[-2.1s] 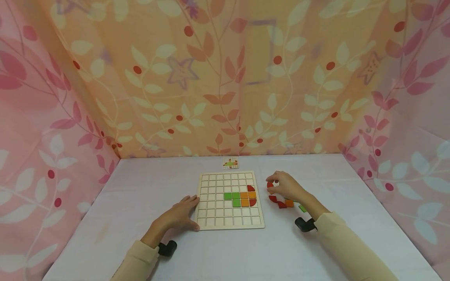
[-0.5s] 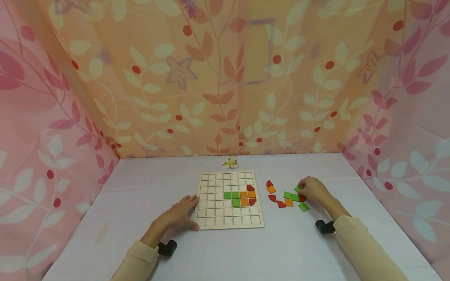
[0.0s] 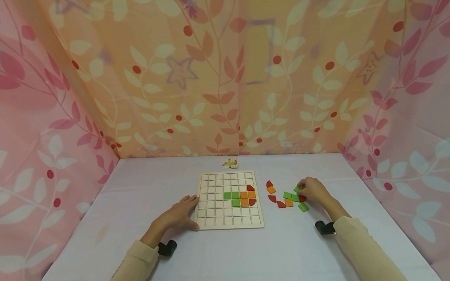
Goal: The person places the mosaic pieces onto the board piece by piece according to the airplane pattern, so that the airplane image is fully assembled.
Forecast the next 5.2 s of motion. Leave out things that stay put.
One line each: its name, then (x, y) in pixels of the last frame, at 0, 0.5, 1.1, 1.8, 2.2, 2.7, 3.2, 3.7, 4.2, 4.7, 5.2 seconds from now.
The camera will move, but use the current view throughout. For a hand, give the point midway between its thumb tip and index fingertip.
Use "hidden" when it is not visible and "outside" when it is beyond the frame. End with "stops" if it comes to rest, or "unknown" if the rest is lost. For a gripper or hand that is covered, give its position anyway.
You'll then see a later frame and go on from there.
green square mosaic tile: (297, 189) (292, 186) (280, 185) (266, 186) (257, 186) (244, 190) (236, 195) (229, 201) stops
right hand: (298, 192) (291, 188) (278, 187) (265, 188) (256, 189) (242, 193) (231, 198) (226, 204) (226, 206) (237, 200) (261, 193)

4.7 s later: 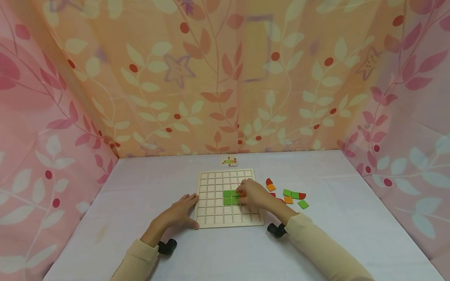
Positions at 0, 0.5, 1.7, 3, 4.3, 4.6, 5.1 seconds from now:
green square mosaic tile: (295, 195) hidden (294, 195) (282, 189) (236, 186) (231, 187) (224, 190)
right hand: (237, 199) (260, 191) (293, 198) (280, 190) (234, 188) (229, 189) (222, 193)

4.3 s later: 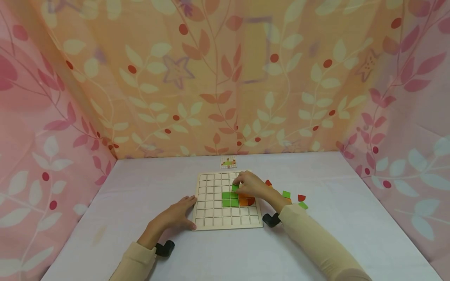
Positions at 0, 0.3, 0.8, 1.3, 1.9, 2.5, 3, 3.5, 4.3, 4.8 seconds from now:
green square mosaic tile: (236, 188) (230, 189) (223, 192) (220, 195) stops
right hand: (233, 190) (228, 191) (220, 194) (216, 197) (215, 198) (231, 194) (252, 192) (269, 193) (285, 196) (287, 197)

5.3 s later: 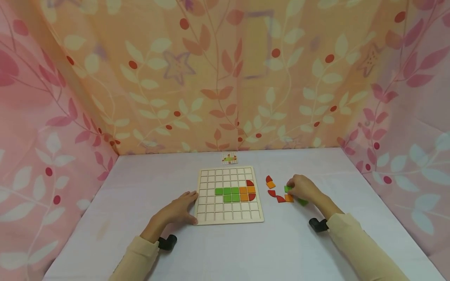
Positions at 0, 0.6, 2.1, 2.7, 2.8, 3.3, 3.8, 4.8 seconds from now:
green square mosaic tile: (288, 189) (287, 188) (256, 181) (235, 186) (232, 187) (222, 193) (219, 198) (219, 199)
right hand: (287, 191) (286, 191) (255, 184) (234, 189) (230, 190) (220, 197) (216, 201) (217, 203)

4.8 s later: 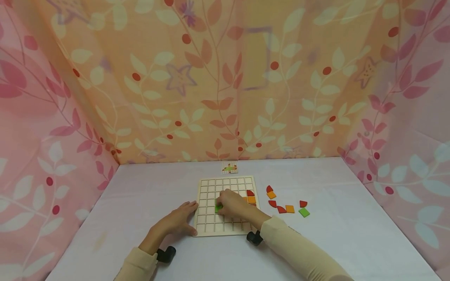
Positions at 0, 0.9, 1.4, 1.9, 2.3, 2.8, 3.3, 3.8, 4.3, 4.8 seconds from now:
right hand: (217, 212) (225, 209) (240, 206) (257, 204) (270, 206) (283, 210) (294, 214) (301, 217) stops

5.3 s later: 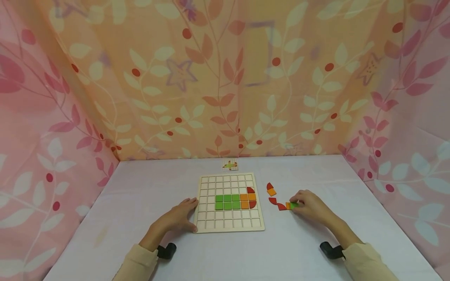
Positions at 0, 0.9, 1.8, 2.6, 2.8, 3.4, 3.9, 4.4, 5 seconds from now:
green square mosaic tile: (294, 206) (267, 197) (236, 197) (217, 199) (214, 200) (211, 204) stops
right hand: (291, 208) (264, 200) (233, 199) (212, 204) (209, 206) (206, 208) (207, 209) (210, 204) (230, 188)

